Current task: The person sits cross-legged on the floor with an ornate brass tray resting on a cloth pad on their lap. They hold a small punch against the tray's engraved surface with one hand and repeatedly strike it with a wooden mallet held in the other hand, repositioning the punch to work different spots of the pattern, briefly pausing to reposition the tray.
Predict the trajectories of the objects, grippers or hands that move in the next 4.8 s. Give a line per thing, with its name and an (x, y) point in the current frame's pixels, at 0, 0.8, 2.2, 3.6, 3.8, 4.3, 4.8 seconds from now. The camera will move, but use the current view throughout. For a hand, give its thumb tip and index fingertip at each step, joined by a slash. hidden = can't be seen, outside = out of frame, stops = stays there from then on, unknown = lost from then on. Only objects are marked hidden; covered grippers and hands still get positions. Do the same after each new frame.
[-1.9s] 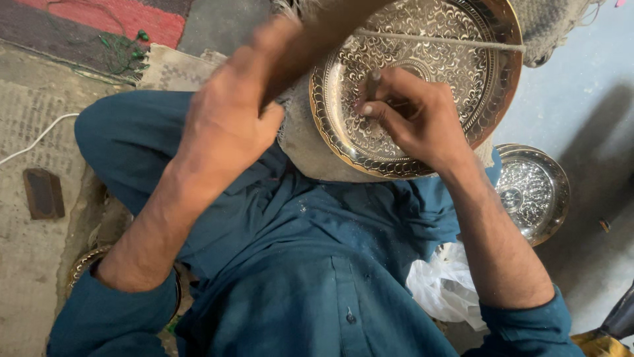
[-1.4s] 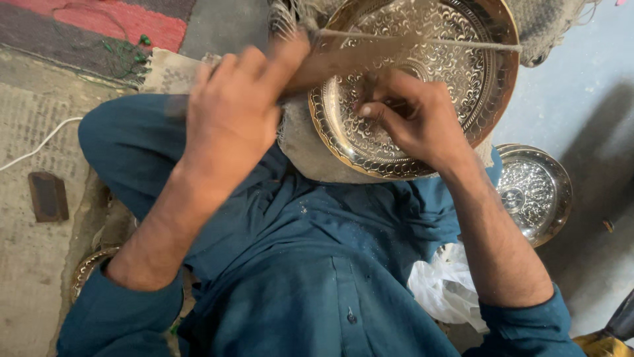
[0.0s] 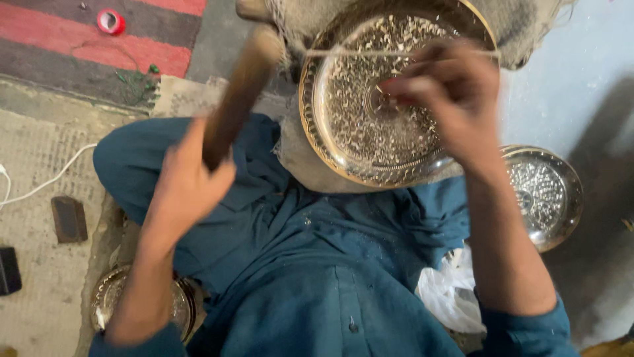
wooden mallet stick: (233, 109) (268, 246) (234, 168) (266, 98) (271, 74) (267, 97) (268, 76)
small metal punch: (411, 79) (550, 73) (360, 106) (356, 106) stops
left hand: (224, 159)/(217, 124) (327, 149)/(311, 133) (231, 226)/(220, 188) (251, 112)/(270, 54) (247, 122)/(270, 63) (248, 120)/(262, 60) (251, 120)/(253, 56)
right hand: (414, 81)/(428, 89) (532, 77)/(541, 67) (353, 125)/(357, 110) (352, 121)/(355, 106) (354, 119)/(359, 110) (351, 123)/(350, 105) (353, 125)/(350, 109)

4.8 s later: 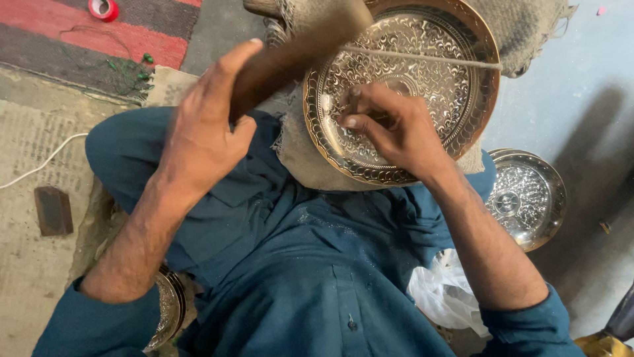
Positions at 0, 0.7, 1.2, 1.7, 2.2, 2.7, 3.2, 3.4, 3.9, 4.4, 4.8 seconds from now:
wooden mallet stick: (272, 71) (266, 94) (280, 83) (279, 91) (279, 80) (290, 80) (288, 85) (288, 85) (285, 94) (278, 88) (279, 85)
small metal punch: (352, 105) (361, 102) (360, 105) (361, 100) (362, 105) (360, 106) (360, 105) (359, 105) (357, 108) (363, 97) (357, 106)
left hand: (250, 115)/(256, 50) (252, 145)/(246, 101) (250, 111)/(271, 51) (257, 142)/(255, 84) (262, 127)/(261, 59) (254, 116)/(281, 55) (259, 117)/(274, 56) (258, 116)/(272, 54) (255, 118)/(277, 59) (246, 125)/(260, 60) (255, 136)/(255, 70)
right hand: (351, 124)/(349, 108) (358, 122)/(361, 111) (356, 122)/(359, 114) (361, 118)/(364, 108) (358, 120)/(360, 103) (357, 121)/(364, 113) (356, 122)/(360, 108) (356, 123)/(358, 109) (354, 123)/(360, 111) (357, 115)/(363, 108) (351, 124)/(355, 105)

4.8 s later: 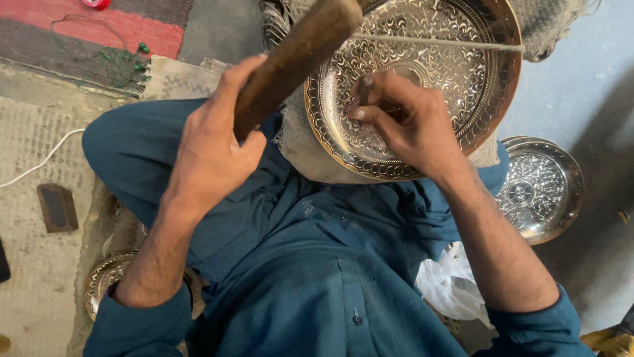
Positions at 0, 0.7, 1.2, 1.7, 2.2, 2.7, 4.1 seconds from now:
wooden mallet stick: (279, 75) (252, 133) (274, 104) (288, 98) (290, 81) (272, 73) (275, 100)
small metal punch: (364, 95) (354, 88) (355, 92) stops
left hand: (256, 130)/(253, 58) (273, 179)/(249, 131) (270, 150)/(249, 90) (263, 133)/(266, 61) (267, 119)/(267, 52) (261, 118)/(246, 50) (253, 130)/(247, 65)
right hand: (357, 114)/(361, 93) (358, 110)/(354, 93) (356, 115)/(353, 98) stops

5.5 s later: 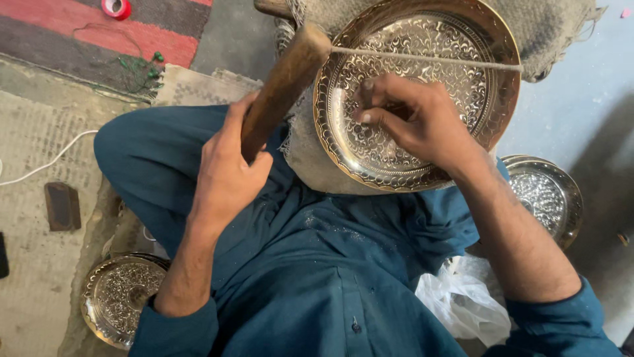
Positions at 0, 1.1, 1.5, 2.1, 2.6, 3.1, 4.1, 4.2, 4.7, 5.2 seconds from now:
wooden mallet stick: (272, 104) (290, 78) (249, 65) (289, 89) (280, 68) (271, 93) (269, 238) (268, 250) (268, 250) (260, 248)
small metal punch: (367, 99) (362, 99) (362, 96) (363, 100) (361, 99) (361, 99) (531, 84) (529, 87) (546, 142) (579, 170)
left hand: (263, 147)/(251, 90) (260, 121)/(284, 60) (252, 125)/(235, 66) (267, 120)/(272, 46) (256, 113)/(273, 55) (240, 118)/(252, 66) (337, 154)/(317, 145) (325, 138)/(313, 125) (285, 112)/(282, 96) (259, 267)/(255, 237)
right hand: (365, 116)/(370, 103) (363, 118)/(363, 106) (362, 115)/(366, 99) (360, 116)/(364, 100) (360, 119)/(364, 107) (360, 116)/(358, 101) (508, 82)/(511, 75) (509, 80)/(509, 74) (525, 130)/(520, 138) (565, 172)/(571, 166)

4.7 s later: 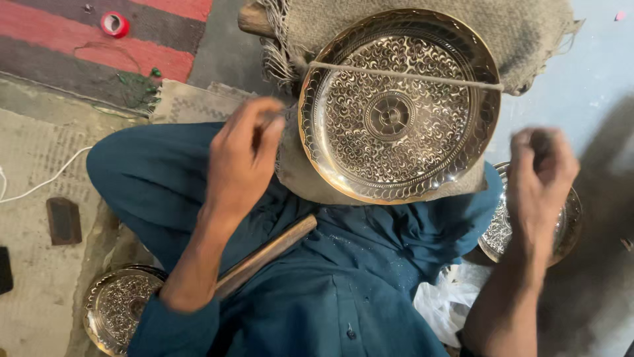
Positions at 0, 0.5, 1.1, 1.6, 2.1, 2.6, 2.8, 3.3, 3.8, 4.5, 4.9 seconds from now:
wooden mallet stick: (253, 263) (257, 258) (169, 219) (232, 121) (284, 80) (272, 70) (303, 81) (295, 78) (293, 73) (306, 54) (256, 52)
small metal punch: (540, 149) (568, 179) (389, 123) (377, 136) (372, 136) (374, 133) (375, 128) (366, 131) (373, 127) (368, 129) (366, 127)
left hand: (276, 126)/(273, 110) (258, 277)/(253, 247) (178, 258)/(163, 219) (249, 184)/(240, 130) (249, 116)/(295, 57) (252, 81)/(317, 44) (252, 114)/(304, 45) (255, 109)/(310, 43) (244, 116)/(295, 37) (252, 98)/(303, 20) (242, 57)/(307, 31)
right hand: (518, 137)/(513, 144) (555, 181)/(561, 174) (374, 138)/(377, 127) (363, 146)/(372, 130) (357, 146)/(364, 134) (361, 138)/(370, 131) (361, 142)/(372, 118) (354, 142)/(365, 123) (359, 137)/(368, 119) (353, 138)/(365, 121) (352, 136)/(367, 118)

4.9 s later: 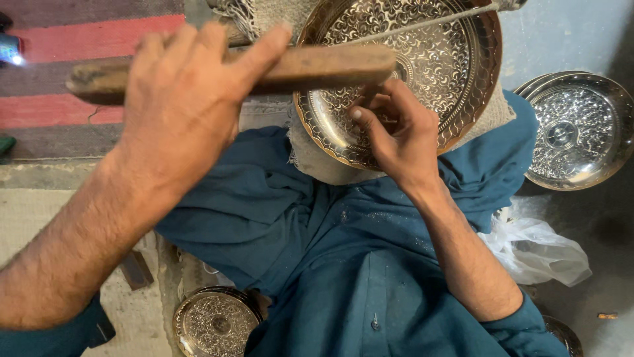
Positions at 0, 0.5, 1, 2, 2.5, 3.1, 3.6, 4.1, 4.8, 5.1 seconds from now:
wooden mallet stick: (236, 73) (239, 65) (271, 55) (258, 65) (280, 82) (256, 76) (278, 85) (285, 85) (278, 78) (271, 100)
left hand: (228, 74)/(279, 26) (225, 70)/(267, 11) (243, 87)/(268, 8) (235, 85)/(270, 28) (247, 122)/(268, 51) (228, 111)/(254, 36) (250, 138)/(260, 65) (254, 130)/(275, 50) (250, 126)/(263, 50) (244, 113)/(283, 56)

